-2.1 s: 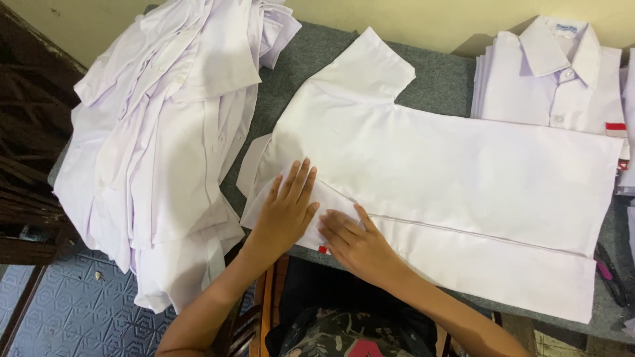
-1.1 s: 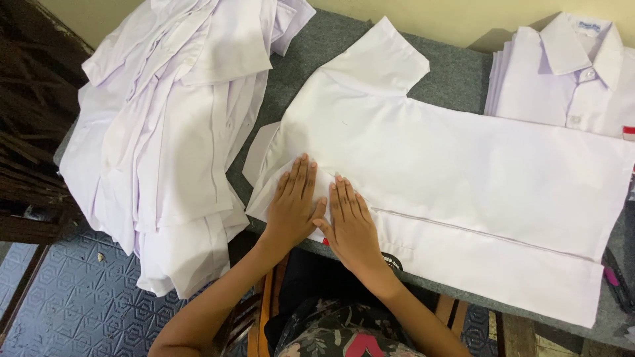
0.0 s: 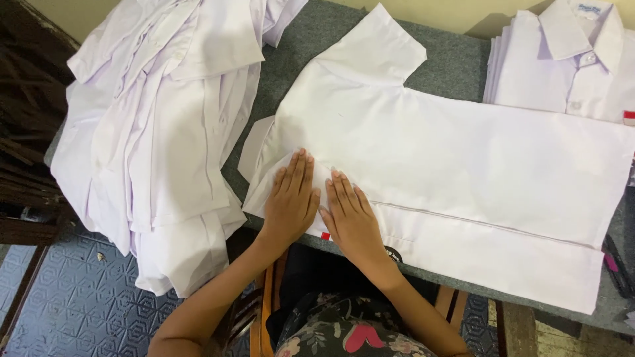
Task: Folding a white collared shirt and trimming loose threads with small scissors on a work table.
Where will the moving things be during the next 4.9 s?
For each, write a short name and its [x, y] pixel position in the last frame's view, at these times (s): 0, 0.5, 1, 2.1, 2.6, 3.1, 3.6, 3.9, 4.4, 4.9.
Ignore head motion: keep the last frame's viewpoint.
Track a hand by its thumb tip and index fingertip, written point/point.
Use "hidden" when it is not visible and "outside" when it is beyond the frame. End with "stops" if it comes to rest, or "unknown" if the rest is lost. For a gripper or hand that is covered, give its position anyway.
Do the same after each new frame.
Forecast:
left hand: [317, 188]/[312, 159] [328, 193]/[316, 158] [335, 186]/[319, 155] [307, 194]/[312, 172] [316, 193]/[306, 165] [311, 183]/[311, 157] [312, 182]/[308, 154] [325, 187]/[319, 159] [320, 183]/[316, 156] [344, 147]/[331, 124]
right hand: [321, 211]/[327, 181] [350, 222]/[365, 188] [331, 217]/[331, 187] [319, 210]/[310, 180] [331, 214]/[327, 187] [321, 209]/[314, 181] [335, 219]/[338, 186] [351, 231]/[346, 206] [438, 224]/[429, 199] [352, 130]/[353, 128]

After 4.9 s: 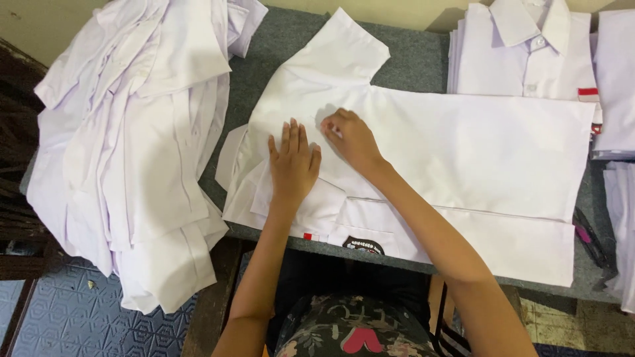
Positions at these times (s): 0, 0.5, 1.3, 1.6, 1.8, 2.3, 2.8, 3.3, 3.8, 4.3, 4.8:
left hand: [316, 148]/[303, 127] [317, 150]/[303, 128] [327, 148]/[318, 122] [370, 144]/[362, 114] [366, 138]/[364, 112] [361, 138]/[352, 110] [298, 92]/[279, 68] [374, 166]/[379, 137] [357, 155]/[355, 127] [295, 100]/[278, 72] [290, 71]/[289, 76]
right hand: [324, 131]/[324, 129] [313, 118]/[318, 121] [416, 79]/[424, 49] [371, 146]/[367, 116] [391, 138]/[394, 112] [491, 124]/[503, 100] [512, 122]/[530, 100] [380, 178]/[383, 150] [452, 181]/[456, 156] [557, 155]/[577, 134] [599, 111]/[606, 116]

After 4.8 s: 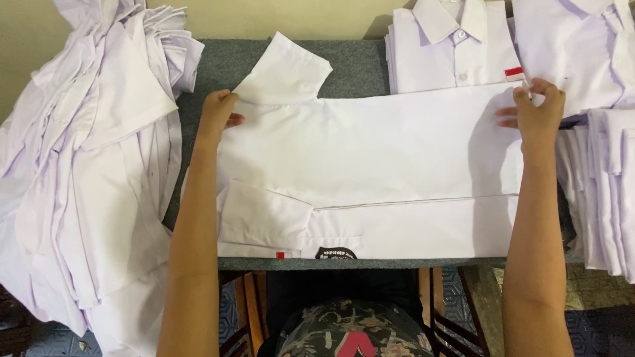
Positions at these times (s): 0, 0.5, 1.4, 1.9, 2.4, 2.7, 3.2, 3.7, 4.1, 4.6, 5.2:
white collared short-sleeve shirt: [357, 173] [357, 173] [358, 192] [362, 197] stops
left hand: [236, 97]/[235, 101] [231, 89]/[230, 99] [209, 146]/[214, 158] [212, 168]/[224, 167] [228, 164]/[227, 164] [254, 141]/[244, 140] [262, 124]/[261, 124] [241, 164]/[247, 165] [240, 169]/[255, 158] [227, 150]/[218, 133] [209, 139]/[213, 144]
right hand: [521, 86]/[529, 89] [514, 86]/[522, 87] [514, 161]/[518, 156] [503, 187]/[526, 173] [504, 173]/[524, 168] [496, 167]/[529, 150] [458, 155]/[466, 133] [372, 173]/[366, 163] [334, 184]/[319, 179] [296, 188]/[297, 163] [317, 179]/[315, 161]

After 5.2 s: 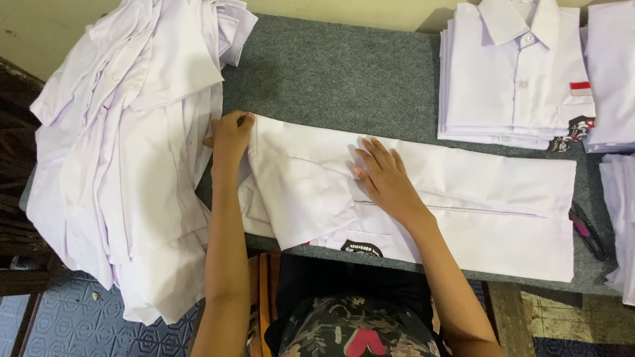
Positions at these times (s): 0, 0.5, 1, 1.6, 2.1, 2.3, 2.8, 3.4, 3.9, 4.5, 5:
left hand: [250, 116]/[251, 121] [251, 119]/[242, 118] [318, 156]/[304, 127] [319, 155]/[296, 126] [319, 154]/[294, 124] [312, 153]/[307, 132] [258, 140]/[282, 129] [259, 139]/[285, 133] [259, 138]/[290, 138] [279, 147]/[265, 131] [275, 148]/[268, 138]
right hand: [355, 171]/[354, 152] [373, 175]/[377, 155] [376, 175]/[379, 153] [511, 172]/[522, 159] [520, 172]/[548, 163] [518, 174]/[535, 152] [277, 197]/[270, 176] [277, 260]/[269, 211] [293, 220]/[291, 214] [343, 142]/[344, 135] [341, 160]/[350, 139]

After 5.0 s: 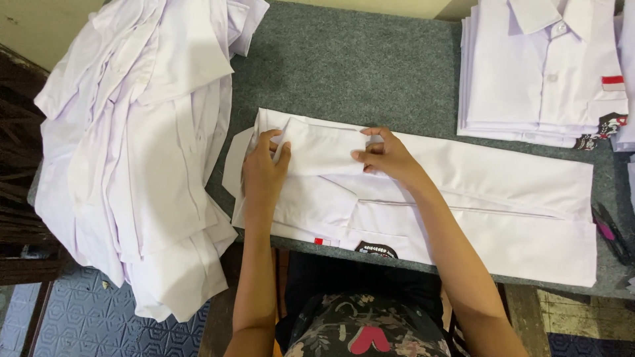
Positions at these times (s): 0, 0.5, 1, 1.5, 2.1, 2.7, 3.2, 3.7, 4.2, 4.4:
left hand: [287, 145]/[280, 135] [287, 142]/[283, 136] [318, 152]/[318, 132] [318, 157]/[302, 133] [321, 159]/[304, 133] [320, 161]/[303, 135] [320, 160]/[303, 134] [355, 177]/[356, 151] stops
right hand: [356, 159]/[364, 136] [363, 140]/[365, 132] [334, 154]/[327, 150] [324, 168]/[324, 143] [372, 168]/[376, 142] [482, 165]/[490, 147] [546, 168]/[568, 152] [379, 209]/[379, 182] [487, 208]/[495, 186] [544, 211]/[547, 187]

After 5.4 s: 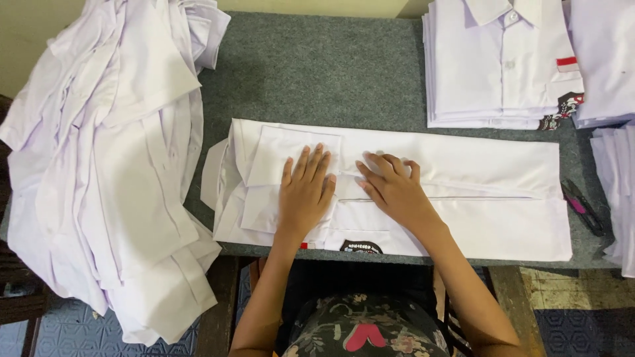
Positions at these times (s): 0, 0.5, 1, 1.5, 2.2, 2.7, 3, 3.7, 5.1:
left hand: [334, 178]/[329, 155] [335, 177]/[329, 153] [334, 177]/[329, 154] [334, 178]/[329, 154] [284, 162]/[279, 140] [286, 163]/[276, 140] [285, 163]/[276, 140] [285, 164]/[275, 142] [299, 159]/[284, 133]
right hand: [363, 185]/[358, 168] [361, 173]/[362, 171] [373, 160]/[370, 158] [384, 115]/[387, 97] [310, 169]/[304, 147] [344, 168]/[339, 144] [385, 172]/[381, 150] [333, 222]/[337, 182] [504, 187]/[547, 173]

